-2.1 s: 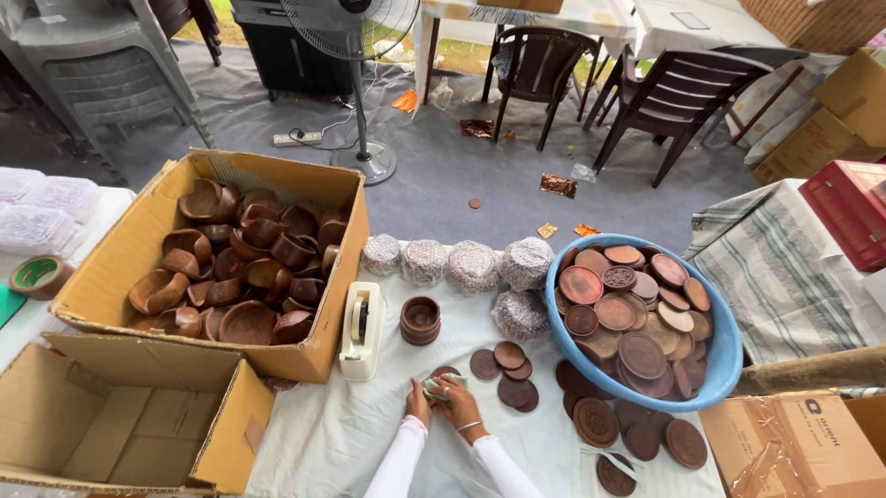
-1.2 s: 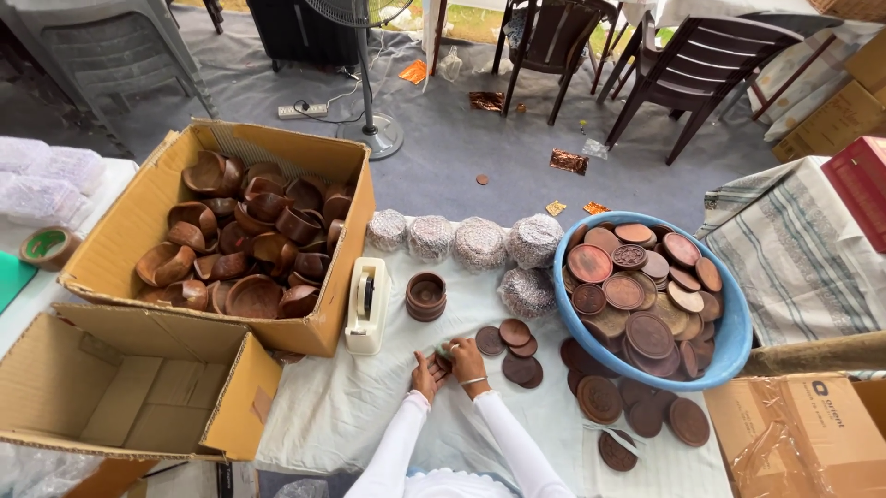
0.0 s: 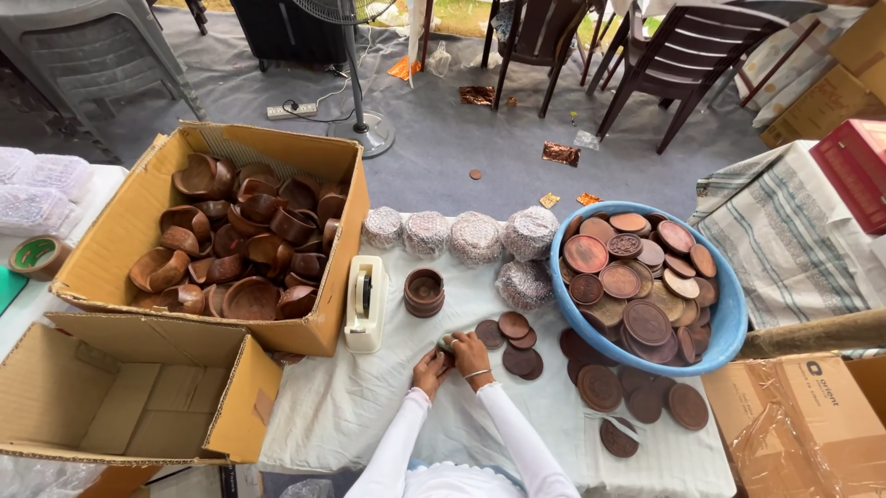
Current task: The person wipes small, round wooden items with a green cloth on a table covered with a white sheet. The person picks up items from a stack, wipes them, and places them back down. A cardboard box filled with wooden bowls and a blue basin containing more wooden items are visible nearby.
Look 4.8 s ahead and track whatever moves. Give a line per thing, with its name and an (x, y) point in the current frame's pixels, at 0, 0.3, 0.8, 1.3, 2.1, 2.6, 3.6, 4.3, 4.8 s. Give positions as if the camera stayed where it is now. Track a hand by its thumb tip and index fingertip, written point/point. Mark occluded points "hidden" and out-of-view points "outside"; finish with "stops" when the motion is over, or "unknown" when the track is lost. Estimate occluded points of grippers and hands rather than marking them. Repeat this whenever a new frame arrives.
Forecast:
right hand: (455, 350)/(444, 339) (461, 357)/(461, 345) (463, 356)/(456, 344) (453, 352)/(449, 340) (447, 355)/(437, 343) (444, 357)/(433, 349) (449, 357)/(436, 341) (463, 349)/(456, 336) (457, 352)/(450, 329)

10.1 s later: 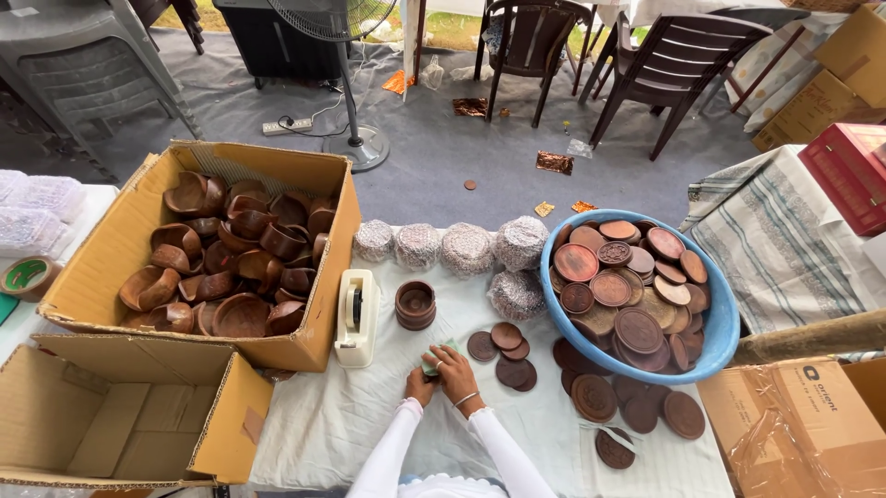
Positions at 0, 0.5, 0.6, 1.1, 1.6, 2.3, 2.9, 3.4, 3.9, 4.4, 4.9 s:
green cloth: (435, 362) (434, 361) (433, 362) (443, 365) (438, 357) (432, 361) (450, 358) (450, 354) (433, 359) (457, 358) (432, 359)
right hand: (439, 372)/(424, 351) (437, 371)/(422, 352) (437, 369)/(425, 350) (451, 369)/(440, 355) (445, 365)/(436, 344) (437, 373)/(427, 348) (450, 364)/(457, 341) (451, 364)/(456, 341) (436, 366)/(427, 347) (452, 356)/(458, 348) (437, 371)/(422, 352)

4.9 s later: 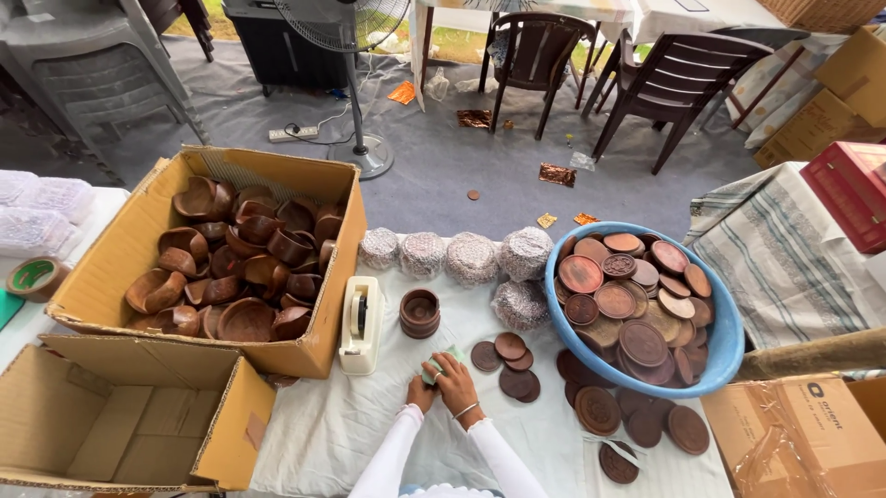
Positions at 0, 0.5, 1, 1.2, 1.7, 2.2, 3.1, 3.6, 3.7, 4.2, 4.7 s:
green cloth: (433, 368) (452, 364) (433, 365) (442, 357) (440, 358) (440, 360) (452, 368) (445, 364) (444, 365) (471, 362) (449, 376)
left hand: (445, 383)/(439, 379) (446, 381)/(442, 372) (439, 380)/(438, 374) (442, 380)/(440, 372) (442, 380)/(441, 371) (443, 380)/(440, 373) (448, 379)/(444, 370) (445, 380)/(445, 373) (445, 381)/(445, 373) (441, 372)/(445, 373) (418, 368)/(454, 371)
right hand: (438, 380)/(423, 361) (449, 368)/(449, 351) (435, 376)/(425, 354) (442, 366)/(440, 346) (441, 370)/(435, 345) (443, 372)/(438, 348) (460, 374)/(452, 355) (445, 375)/(445, 350) (446, 376)/(444, 350) (470, 368)/(472, 346) (455, 389)/(442, 368)

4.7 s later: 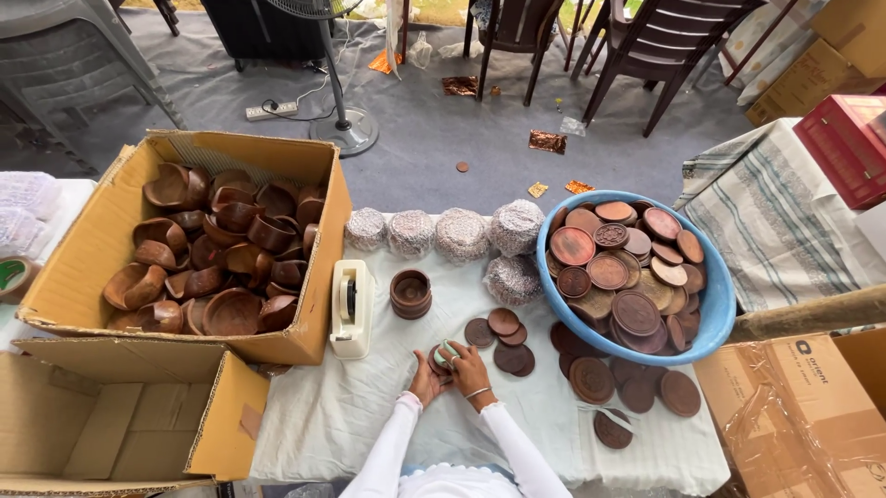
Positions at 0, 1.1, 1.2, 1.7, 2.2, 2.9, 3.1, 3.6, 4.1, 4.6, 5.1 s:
right hand: (453, 365)/(439, 346) (447, 361)/(438, 347) (445, 359)/(437, 343) (432, 364)/(421, 347) (432, 375)/(420, 356) (433, 359)/(426, 342) (432, 372)/(417, 353) (434, 364)/(423, 347) (434, 361)/(427, 342) (437, 370)/(427, 349) (431, 376)/(422, 352)

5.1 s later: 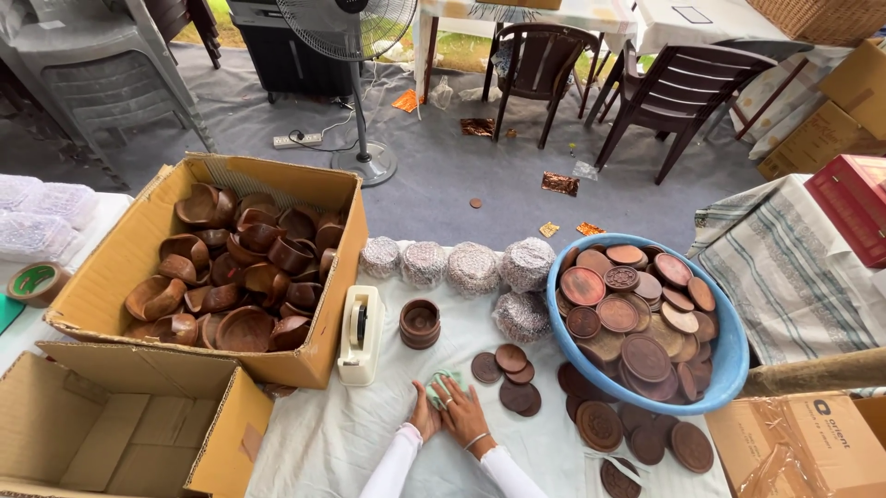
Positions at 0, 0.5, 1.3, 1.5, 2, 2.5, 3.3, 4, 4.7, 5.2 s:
green cloth: (440, 386) (438, 389) (446, 384) (432, 381) (464, 382) (447, 397) (443, 386) (441, 384) (446, 390) (443, 403)
small round wooden disc: hidden hidden (435, 388) (439, 389) (450, 392) (444, 406) hidden hidden hidden hidden
left hand: (413, 379)/(450, 378) (410, 380)/(449, 380) (408, 376)/(449, 376) (406, 376)/(440, 397) (431, 381)/(456, 385) (435, 383)/(448, 376) (417, 374)/(449, 372) (410, 376)/(442, 371) stops
right hand: (440, 406)/(433, 381) (439, 409)/(429, 385) (437, 398)/(443, 373) (422, 399)/(426, 372) (458, 393)/(462, 374) (461, 407)/(446, 380) (444, 390)/(439, 375) (435, 392)/(432, 370) (438, 412)/(437, 380) (439, 417)/(433, 388)

